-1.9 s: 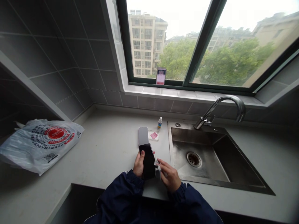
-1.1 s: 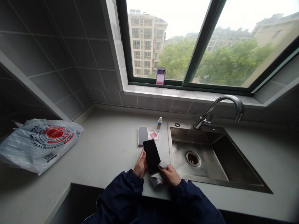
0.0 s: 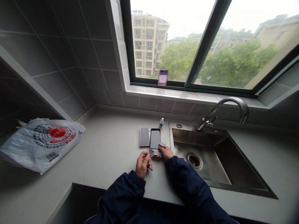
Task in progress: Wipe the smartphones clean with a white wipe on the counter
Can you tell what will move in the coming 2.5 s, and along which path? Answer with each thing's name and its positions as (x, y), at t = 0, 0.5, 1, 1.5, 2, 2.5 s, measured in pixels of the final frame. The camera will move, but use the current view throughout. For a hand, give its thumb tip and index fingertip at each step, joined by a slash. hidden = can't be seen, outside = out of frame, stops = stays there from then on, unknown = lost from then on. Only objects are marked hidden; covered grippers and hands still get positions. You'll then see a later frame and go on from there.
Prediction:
left hand: (149, 154)/(149, 155) (149, 154)/(149, 155) (143, 149)/(143, 149) (143, 139)/(137, 133) (143, 139)/(137, 133) (141, 139)/(138, 138)

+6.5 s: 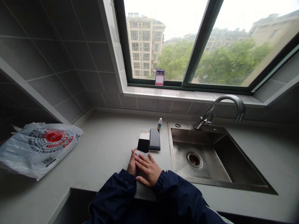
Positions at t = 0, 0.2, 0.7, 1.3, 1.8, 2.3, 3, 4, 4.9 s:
lilac smartphone: (143, 149) (143, 149) (141, 155) (142, 155) (143, 154) (142, 152) (141, 150) (140, 156) (141, 154)
white wipe: (142, 155) (142, 156) (144, 142) (147, 139) (150, 139) (147, 145) (140, 161) (143, 145) (146, 144)
right hand: (136, 179)/(135, 161) (137, 181)/(135, 164) (140, 160)/(139, 146) (142, 153)/(142, 141) (145, 152)/(145, 140) (142, 161)/(142, 147) (137, 187)/(134, 168) (138, 165)/(137, 149) (146, 159)/(143, 149)

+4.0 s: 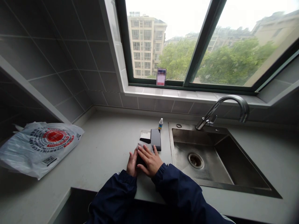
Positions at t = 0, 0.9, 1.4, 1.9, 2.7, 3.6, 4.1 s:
white wipe: (144, 146) (146, 144) (143, 160) (144, 160) (146, 151) (144, 152) (139, 160)
right hand: (139, 166)/(138, 150) (147, 160)/(143, 149) (143, 179)/(138, 166) (146, 178)/(141, 167) (145, 170)/(143, 156) (145, 169)/(142, 158) (139, 179)/(134, 167)

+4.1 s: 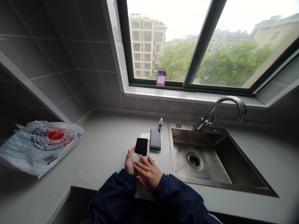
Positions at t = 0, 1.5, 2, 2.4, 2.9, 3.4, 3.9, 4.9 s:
lilac smartphone: (141, 151) (140, 154) (142, 151) (141, 151) (146, 147) (146, 148) (144, 149) (138, 149)
white wipe: (139, 159) (144, 143) (142, 150) (143, 151) (153, 163) (152, 164) (151, 167) (148, 160)
left hand: (130, 150)/(137, 145) (135, 151)/(140, 144) (131, 150)/(137, 144) (133, 151)/(137, 144) (140, 152)/(139, 145) (138, 152)/(138, 149) (138, 154)/(146, 144) (132, 144)/(142, 143)
right hand: (138, 177)/(134, 166) (141, 158)/(141, 144) (143, 167)/(139, 156) (146, 163)/(142, 155) (152, 159)/(151, 152) (153, 155)/(152, 151) (151, 156)/(148, 155) (151, 159)/(148, 155)

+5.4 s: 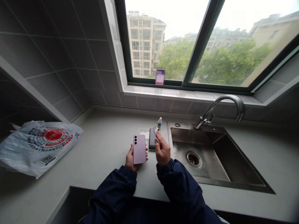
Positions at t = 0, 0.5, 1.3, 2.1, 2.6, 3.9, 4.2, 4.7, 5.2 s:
white wipe: (156, 135) (133, 154) (137, 144) (138, 147) (140, 142) hidden (137, 157) stops
right hand: (154, 142)/(154, 134) (134, 170)/(133, 154) (135, 157)/(137, 141) (137, 164)/(138, 147) (138, 154)/(141, 140) unknown

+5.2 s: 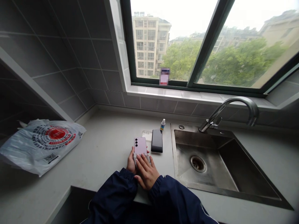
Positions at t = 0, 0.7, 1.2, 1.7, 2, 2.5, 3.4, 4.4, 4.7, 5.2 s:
lilac smartphone: (141, 149) (141, 150) (141, 150) (141, 151) (142, 152) (142, 157) (144, 157) (144, 158) (145, 159) (145, 160)
white wipe: (140, 159) (140, 154) (139, 148) (143, 162) (144, 160) (139, 142) (146, 143) (151, 150) (151, 151) (146, 147)
left hand: (135, 147)/(145, 146) (136, 147)/(146, 145) (137, 148)/(144, 144) (136, 147)/(146, 146) (137, 147)/(147, 146) (138, 149)/(144, 144) (140, 149)/(151, 152) (139, 149)/(151, 153) (140, 150)/(152, 156) (141, 150)/(153, 158)
right hand: (137, 176)/(136, 160) (138, 166)/(139, 150) (139, 160)/(138, 147) (140, 177)/(137, 165) (143, 170)/(140, 157) (138, 150)/(139, 138) (150, 143)/(146, 140) (151, 142)/(150, 143) (150, 143)/(149, 143) (145, 142)/(143, 142)

